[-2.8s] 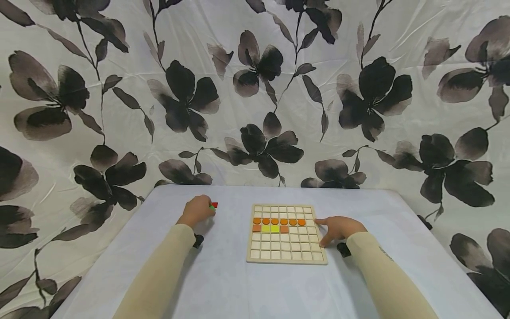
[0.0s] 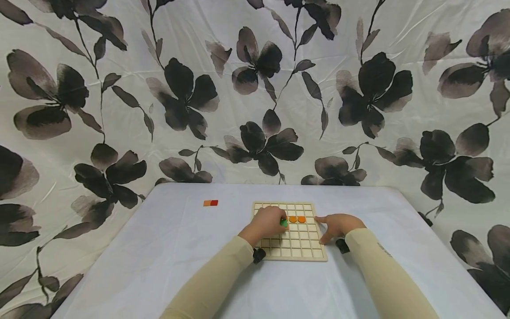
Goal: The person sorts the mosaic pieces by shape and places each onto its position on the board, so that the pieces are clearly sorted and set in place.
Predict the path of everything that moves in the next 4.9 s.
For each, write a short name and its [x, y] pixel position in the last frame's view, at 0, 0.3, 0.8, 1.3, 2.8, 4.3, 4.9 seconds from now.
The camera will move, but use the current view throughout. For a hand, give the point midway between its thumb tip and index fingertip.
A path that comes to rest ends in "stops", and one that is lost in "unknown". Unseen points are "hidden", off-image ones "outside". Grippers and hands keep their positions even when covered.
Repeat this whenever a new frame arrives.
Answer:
green square tile: [284, 223] [292, 226] stops
left hand: [278, 224] [284, 224] [287, 226] [286, 224] [284, 223] [253, 211] [241, 209]

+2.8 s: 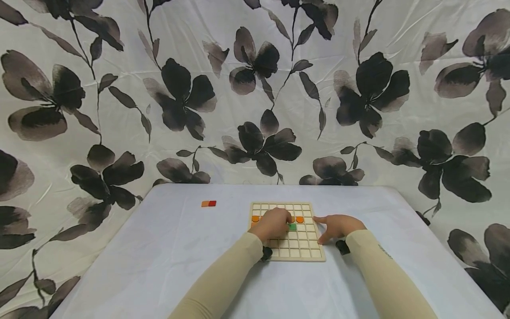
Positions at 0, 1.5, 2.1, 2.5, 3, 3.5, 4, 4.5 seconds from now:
left hand: [282, 223] [251, 211] [239, 209] [231, 208] [223, 204] [217, 201] [209, 201] [207, 203]

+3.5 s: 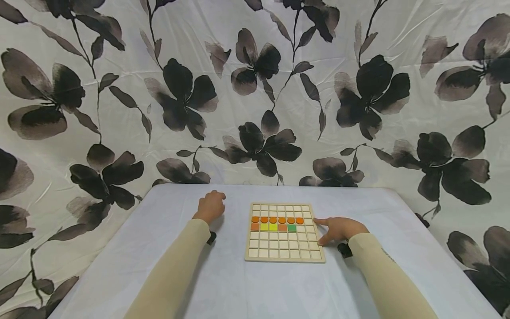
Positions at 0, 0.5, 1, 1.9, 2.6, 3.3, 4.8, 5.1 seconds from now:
red square tile: [213, 203] [213, 203] [215, 203] hidden [218, 201] [232, 203] [263, 217] [269, 219]
left hand: [217, 201] [209, 201] [207, 203] [206, 206] [212, 206] [227, 204] [257, 218] [262, 220]

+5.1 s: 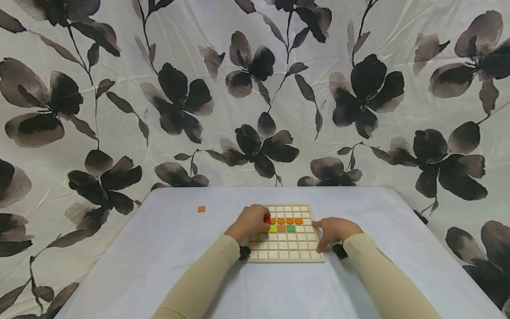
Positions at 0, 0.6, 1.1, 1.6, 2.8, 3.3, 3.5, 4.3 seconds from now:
red square tile: [268, 221] [273, 223] [281, 224] [288, 225] [301, 227] stops
left hand: [261, 221] [267, 223] [275, 225] [281, 225] [292, 228] [292, 228] [291, 229] [282, 221]

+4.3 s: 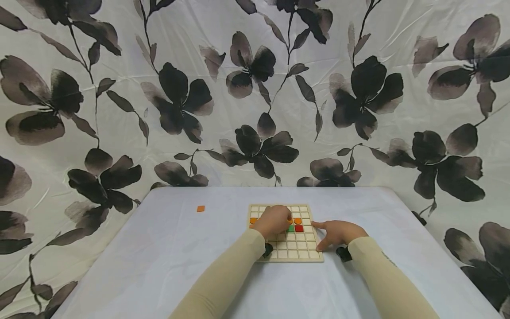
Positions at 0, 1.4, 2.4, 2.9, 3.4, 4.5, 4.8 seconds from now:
left hand: [282, 221] [243, 211] [210, 208] [201, 208] [199, 208] [198, 213] [202, 212]

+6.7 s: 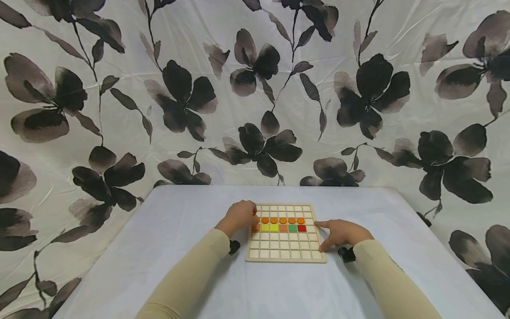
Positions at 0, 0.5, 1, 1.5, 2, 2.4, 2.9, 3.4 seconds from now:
orange square tile: hidden [275, 220] [287, 222] [296, 225] [303, 227] [309, 227] [313, 229] [314, 229]
left hand: [249, 218] [264, 224] [278, 226] [287, 226] [295, 229] [300, 226] stops

